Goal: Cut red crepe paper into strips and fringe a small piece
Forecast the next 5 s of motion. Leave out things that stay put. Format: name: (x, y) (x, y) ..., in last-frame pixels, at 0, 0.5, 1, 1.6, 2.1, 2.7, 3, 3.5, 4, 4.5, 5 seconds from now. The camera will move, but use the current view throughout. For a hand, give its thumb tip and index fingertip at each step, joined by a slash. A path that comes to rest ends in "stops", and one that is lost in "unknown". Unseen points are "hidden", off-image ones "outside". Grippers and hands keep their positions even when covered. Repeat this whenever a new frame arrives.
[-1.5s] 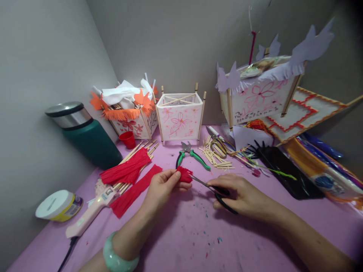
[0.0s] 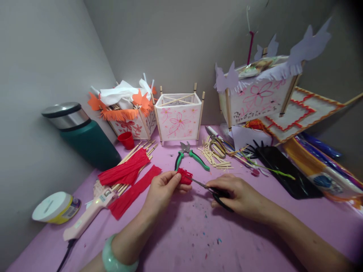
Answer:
right hand: (211, 200)/(207, 196) (209, 202)/(204, 196) (209, 202)/(205, 195) (210, 200)/(204, 196) (211, 199)/(205, 195) (210, 208)/(206, 197) (209, 206)/(205, 197) (209, 204)/(205, 196) (209, 207)/(205, 197) (209, 204)/(205, 196) (208, 204)/(205, 196)

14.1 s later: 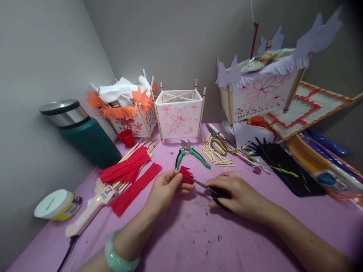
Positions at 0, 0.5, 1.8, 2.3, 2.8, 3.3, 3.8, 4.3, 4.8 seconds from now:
left hand: (189, 173)/(185, 179) (189, 172)/(187, 179) (185, 169)/(180, 176) (186, 170)/(181, 177) (185, 169)/(183, 176) (181, 167)/(181, 175) (183, 170)/(182, 175) (190, 175)/(187, 178) (189, 175)/(186, 178)
right hand: (210, 199)/(205, 194) (210, 200)/(206, 191) (209, 202)/(206, 194) (209, 205)/(207, 195) (210, 201)/(206, 193) (215, 197)/(213, 191) (213, 205)/(210, 196) (210, 207)/(208, 198) (210, 204)/(207, 196)

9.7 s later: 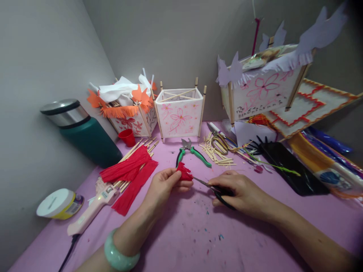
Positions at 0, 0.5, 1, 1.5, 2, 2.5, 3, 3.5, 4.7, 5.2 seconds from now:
small red crepe paper piece: (185, 172) (187, 174) (187, 173) (187, 174) (185, 172) (189, 175) (188, 174) (182, 169) (171, 163) (173, 164)
black-handled scissors: (214, 189) (213, 191) (214, 189) (214, 190) (215, 190) (214, 191) (213, 191) (213, 183) (218, 176) (209, 178)
left hand: (186, 172)/(186, 176) (191, 172)/(188, 179) (188, 171)/(189, 178) (189, 171)/(188, 178) (188, 170)/(187, 176) (192, 172)/(190, 179) (191, 171)/(188, 179) (180, 167)/(182, 170) (173, 163)/(174, 165) (176, 162)/(178, 168)
right hand: (213, 199)/(207, 191) (210, 201)/(207, 194) (210, 200)/(206, 191) (212, 200)/(207, 194) (212, 203)/(209, 195) (210, 205)/(207, 196) (210, 201)/(206, 194) (211, 195)/(207, 184) (216, 187)/(214, 173) unknown

